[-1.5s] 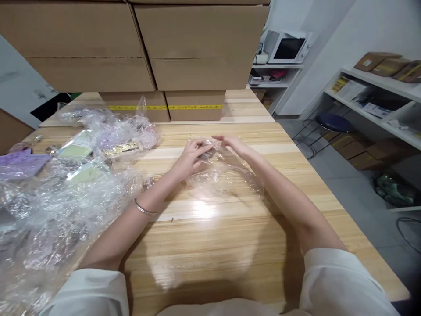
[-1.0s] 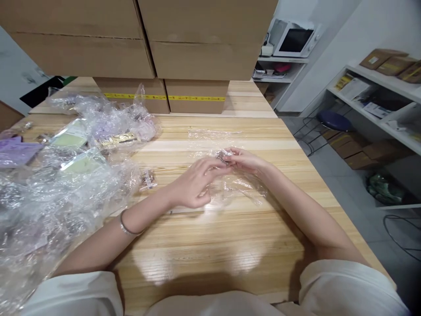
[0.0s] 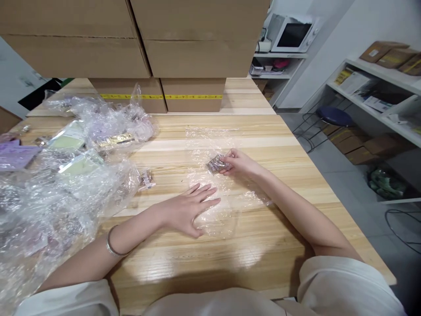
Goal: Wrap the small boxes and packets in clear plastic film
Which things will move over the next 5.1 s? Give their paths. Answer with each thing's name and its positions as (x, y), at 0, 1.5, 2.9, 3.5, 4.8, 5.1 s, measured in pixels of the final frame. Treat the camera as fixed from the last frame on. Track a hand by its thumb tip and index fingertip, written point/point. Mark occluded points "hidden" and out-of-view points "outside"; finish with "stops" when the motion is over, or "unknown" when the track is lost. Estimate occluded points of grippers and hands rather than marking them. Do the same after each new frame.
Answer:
clear plastic film sheet: (217, 180) (216, 156) stops
left hand: (201, 235)/(221, 200) (196, 157)/(199, 165) (190, 157)/(186, 145) (196, 172)/(209, 162) (197, 171)/(208, 161) (194, 166)/(202, 163)
right hand: (217, 158)/(226, 158) (240, 182)/(236, 176) (250, 157)/(255, 149) (243, 178)/(233, 160) (241, 172)/(232, 159) (244, 170)/(235, 158)

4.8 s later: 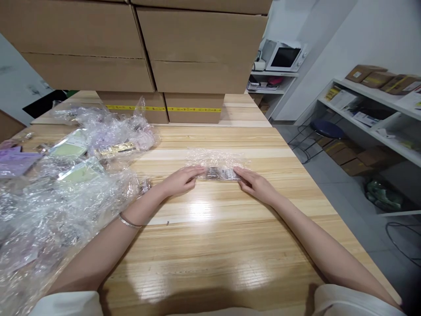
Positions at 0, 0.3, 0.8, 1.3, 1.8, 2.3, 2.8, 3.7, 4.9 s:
clear plastic film sheet: (219, 166) (217, 166) (217, 173) (219, 173) (217, 174) (216, 173) (218, 177) (224, 176) (223, 178)
left hand: (196, 181)/(208, 171) (194, 176)/(202, 173) (193, 167)/(191, 172) (190, 167)/(191, 156) (201, 185)/(200, 184) (197, 177)/(205, 172) (194, 169)/(195, 164) (203, 177)/(201, 172) (207, 186)/(220, 179)
right hand: (240, 183)/(231, 170) (243, 180)/(234, 169) (245, 173)/(242, 170) (249, 170)/(248, 164) (235, 187)/(230, 171) (238, 184)/(232, 171) (243, 174)/(241, 168) (220, 199)/(212, 181) (238, 184)/(231, 170)

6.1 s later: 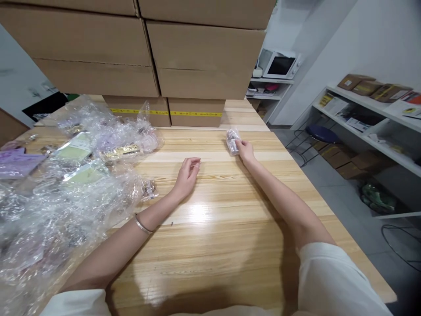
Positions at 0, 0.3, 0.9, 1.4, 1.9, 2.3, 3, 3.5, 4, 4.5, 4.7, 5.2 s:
small grey metallic packet: (233, 142) (225, 129) stops
clear plastic film sheet: (233, 142) (225, 128) stops
small red and white boxes: hidden hidden hidden (166, 143) (166, 143) (166, 143) (166, 143) (169, 143) (174, 143) (170, 131) (204, 150) (218, 186)
clear plastic film sheet: hidden hidden (150, 142) (211, 160) (203, 155) (199, 159) (213, 170) (212, 186) (212, 186) (212, 186) (212, 186) (212, 177)
left hand: (199, 164)/(201, 160) (201, 169)/(204, 165) (162, 159)/(157, 147) (207, 174)/(211, 171) (192, 159)/(191, 157) (170, 145)/(171, 151) (180, 153)/(177, 159) (170, 143)/(158, 138) (171, 150)/(175, 139) (173, 139)/(167, 130) (203, 159)/(202, 147) (223, 197)/(220, 182)
right hand: (235, 137)/(235, 145) (230, 126)/(230, 130) (218, 151)/(221, 142) (217, 147)/(209, 152) (211, 154)/(217, 156) (229, 154)/(226, 158) (233, 143)/(238, 152) (209, 172)/(209, 158) (205, 175)/(205, 160) (208, 168)/(206, 158) (225, 152)/(221, 149) (232, 211)/(229, 201)

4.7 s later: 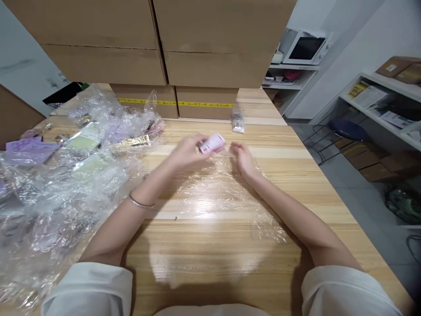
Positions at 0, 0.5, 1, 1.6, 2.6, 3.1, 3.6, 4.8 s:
small red and white boxes: (212, 144) (225, 183) (224, 183) (227, 183) (222, 176) (224, 174) stops
clear plastic film sheet: (219, 186) (219, 173) (221, 169) (221, 164) (220, 159) (218, 160) (219, 163) (220, 173)
left hand: (210, 153)/(210, 141) (230, 196)/(227, 179) (204, 187)/(208, 183) (220, 185)/(220, 182) (210, 177)/(212, 173) (209, 179)/(215, 171) (198, 169)/(197, 172) (195, 173)/(185, 177)
right hand: (235, 146)/(231, 143) (238, 210)/(236, 200) (257, 185)/(255, 188) (235, 182)/(229, 172) (230, 174)/(227, 173) (251, 174)/(245, 169) (248, 171)/(241, 175) (246, 170)/(251, 176)

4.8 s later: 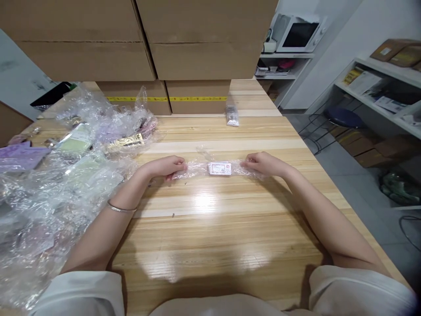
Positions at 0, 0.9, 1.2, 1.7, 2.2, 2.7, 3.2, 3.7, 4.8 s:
small red and white boxes: (220, 169) (214, 174) (212, 174) (217, 172) (214, 173) (214, 174) (211, 172) (213, 174) (232, 109)
clear plastic film sheet: (216, 168) (214, 173) (217, 172) (225, 167) (223, 170) (232, 170) (212, 167) (213, 174) (233, 107)
left hand: (190, 170)/(181, 174) (190, 168)/(194, 164) (210, 184)/(199, 189) (219, 185)/(224, 169) (203, 163)/(206, 160) (224, 185)/(223, 166) (211, 178)/(214, 162) (211, 185)/(216, 163) (192, 156)/(196, 153)
right hand: (242, 164)/(247, 169) (234, 167)/(236, 167) (222, 182)/(214, 169) (223, 181)/(217, 173) (223, 183)/(218, 175) (224, 191)/(241, 185) (216, 183)/(208, 168) (220, 182)/(210, 170) (231, 118)/(242, 105)

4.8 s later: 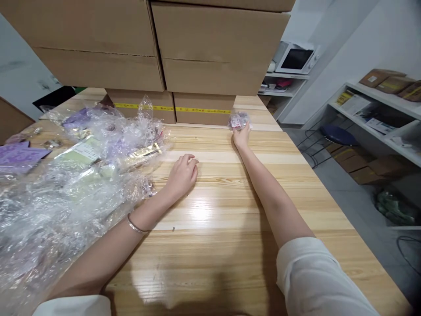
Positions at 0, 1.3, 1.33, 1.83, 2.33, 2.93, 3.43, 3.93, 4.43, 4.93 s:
gold foil packets: (143, 152) (240, 205) (240, 204) (214, 194) (212, 186) (254, 157) (257, 165) (262, 179) (251, 172) (280, 146)
clear plastic film sheet: (143, 160) (228, 200) (226, 200) (195, 196) (192, 193) (187, 147) (205, 180) (200, 175) (201, 175) (224, 176)
left hand: (196, 166)/(199, 163) (212, 208)/(227, 201) (212, 207)/(225, 202) (201, 176)/(202, 168) (194, 174)/(182, 181) (190, 160)/(197, 166) (192, 161)/(207, 159) unknown
right hand: (235, 130)/(245, 119) (226, 170)/(219, 151) (225, 169)/(218, 152) (225, 164)/(224, 162) (202, 186)/(207, 180) (241, 149)/(233, 143) unknown

